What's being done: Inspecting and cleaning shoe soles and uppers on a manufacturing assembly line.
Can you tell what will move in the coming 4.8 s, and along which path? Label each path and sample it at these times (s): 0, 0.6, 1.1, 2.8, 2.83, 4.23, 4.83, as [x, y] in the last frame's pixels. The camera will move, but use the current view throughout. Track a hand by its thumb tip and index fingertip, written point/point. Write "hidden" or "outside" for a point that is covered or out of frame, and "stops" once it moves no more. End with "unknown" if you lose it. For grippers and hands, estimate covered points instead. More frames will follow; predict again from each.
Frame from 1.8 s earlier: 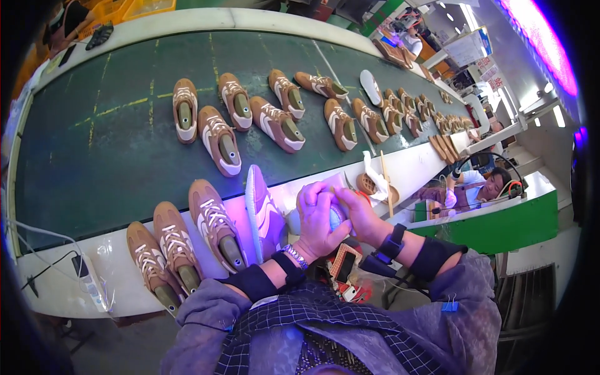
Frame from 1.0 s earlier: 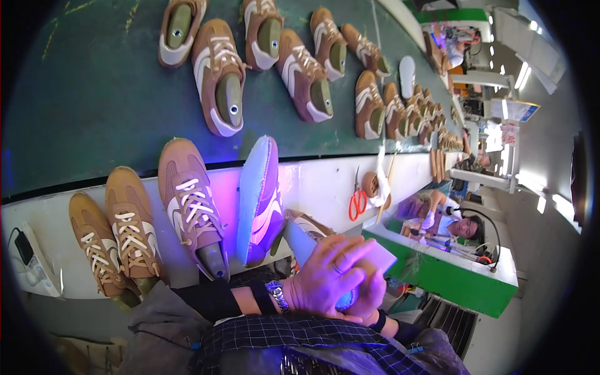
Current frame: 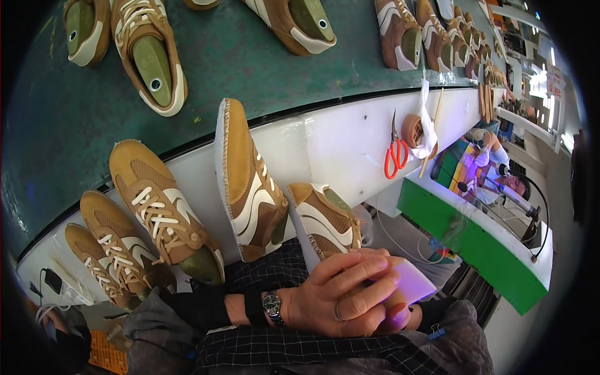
brown sneaker with white trim: [328, 234] [323, 263] [317, 256] [315, 245] [314, 249] [296, 299] [314, 287]
beige rubber cleaning block: [409, 283] [395, 260] [409, 286] [434, 283] [436, 275] [384, 271] [384, 271]
left hand: [391, 307]/[377, 309] [370, 328]/[375, 304] [383, 330]/[383, 308] [399, 324]/[382, 307] [395, 323]/[384, 299] [287, 324]/[278, 250] [310, 296]/[291, 237]
right hand: [388, 323]/[352, 270] [386, 293]/[365, 253] [404, 301]/[362, 245] [426, 277]/[385, 239] [432, 280]/[393, 243] [338, 323]/[301, 244] [326, 322]/[331, 238]

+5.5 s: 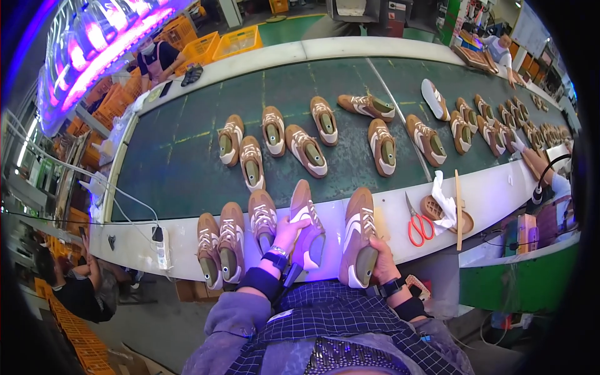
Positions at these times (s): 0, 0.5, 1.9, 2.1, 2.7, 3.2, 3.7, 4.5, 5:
brown sneaker with white trim: [359, 236] [313, 220] [330, 212] [331, 211] [333, 212] [337, 213] [333, 208] stops
brown sneaker with white trim: [307, 225] [267, 232] [237, 220] [237, 220] [237, 221] [228, 226] [235, 220] stops
left hand: [308, 221]/[301, 216] [252, 238]/[270, 218] [222, 224]/[234, 212] [224, 223]/[234, 212] [225, 225]/[236, 213] [223, 226]/[233, 216] [228, 223]/[240, 216] stops
right hand: [373, 240]/[360, 231] [329, 232]/[319, 199] [335, 210]/[328, 202] [336, 210]/[327, 203] [338, 211]/[329, 203] [337, 214]/[332, 205] [334, 207]/[328, 202] stops

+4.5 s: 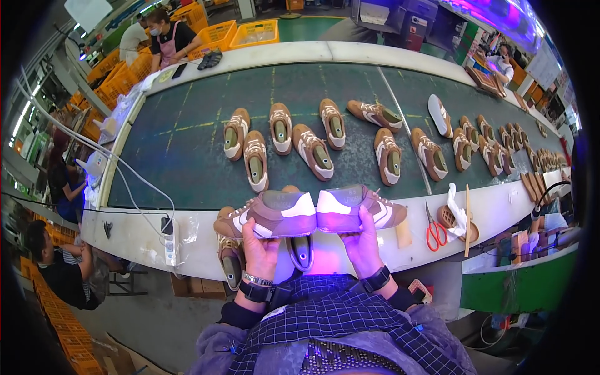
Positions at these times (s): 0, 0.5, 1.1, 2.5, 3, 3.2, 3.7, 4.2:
brown sneaker with white trim: [360, 209] [359, 210] [360, 209] [381, 240] [355, 214] [354, 218] [377, 208] [373, 211]
brown sneaker with white trim: [267, 215] [268, 215] [268, 214] [331, 243] stops
brown sneaker with white trim: [300, 250] [300, 250] [300, 250] [293, 223] [305, 210] [303, 228] [282, 210] [281, 209]
left hand: [250, 217]/[260, 211] [250, 218]/[260, 211] [251, 217]/[261, 210] [304, 245]/[281, 228] [298, 252]/[280, 207] [280, 233]/[303, 222] [269, 211]/[280, 198] [270, 214]/[276, 204]
right hand: [365, 208]/[354, 203] [364, 209]/[353, 206] [364, 207]/[353, 204] [393, 246]/[379, 239] [365, 237]/[344, 218] [375, 230]/[347, 218] [388, 212]/[377, 197] [380, 214]/[370, 204]

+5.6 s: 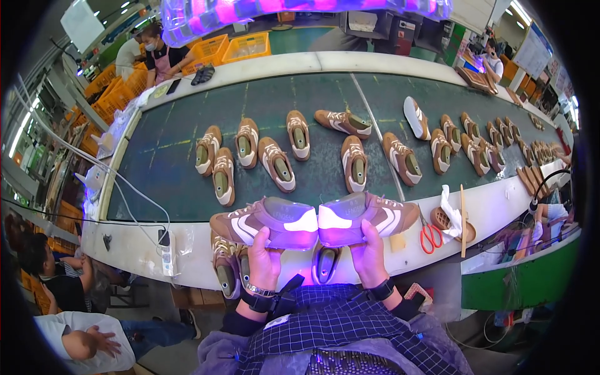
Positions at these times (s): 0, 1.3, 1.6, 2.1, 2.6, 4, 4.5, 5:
brown sneaker with white trim: [367, 218] [347, 242] stops
brown sneaker with white trim: [266, 223] [286, 248] stops
brown sneaker with white trim: [223, 175] [213, 169] [215, 170] [189, 200] [180, 221] [314, 206] [289, 222] [270, 208]
brown sneaker with white trim: [207, 150] [207, 150] [207, 150] [206, 152] [212, 150] [356, 208] [336, 218] [355, 199]
left hand: [264, 228]/[267, 217] [231, 176]/[218, 175] [235, 183]/[217, 179] [205, 219]/[208, 216] [197, 249]/[201, 238] [299, 236]/[291, 198] [279, 239]/[289, 221] [256, 208]/[268, 197]
right hand: [368, 222]/[359, 212] [344, 194]/[343, 185] [311, 158]/[315, 141] [190, 159]/[209, 138] [214, 151]/[211, 146] [395, 223]/[372, 193] [355, 220]/[334, 204] [373, 195]/[358, 183]

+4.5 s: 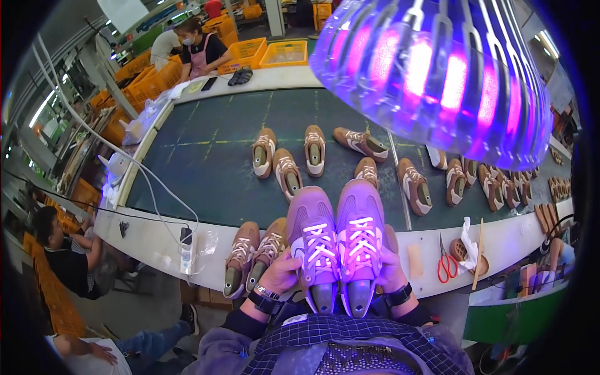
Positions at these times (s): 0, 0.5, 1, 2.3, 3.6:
brown sneaker with white trim: [313, 246] [296, 228] [296, 228] [296, 228] [265, 221]
brown sneaker with white trim: [360, 244] [381, 228] [384, 235] [380, 236] [356, 248]
left hand: [300, 258]/[313, 240] [282, 224]/[296, 214] [282, 227]/[289, 219] [282, 227]/[290, 221] [249, 214]/[267, 208]
right hand: [378, 251]/[360, 231] [400, 228]/[386, 213] [396, 238]/[389, 227] [392, 239]/[384, 229] [374, 245]/[351, 245]

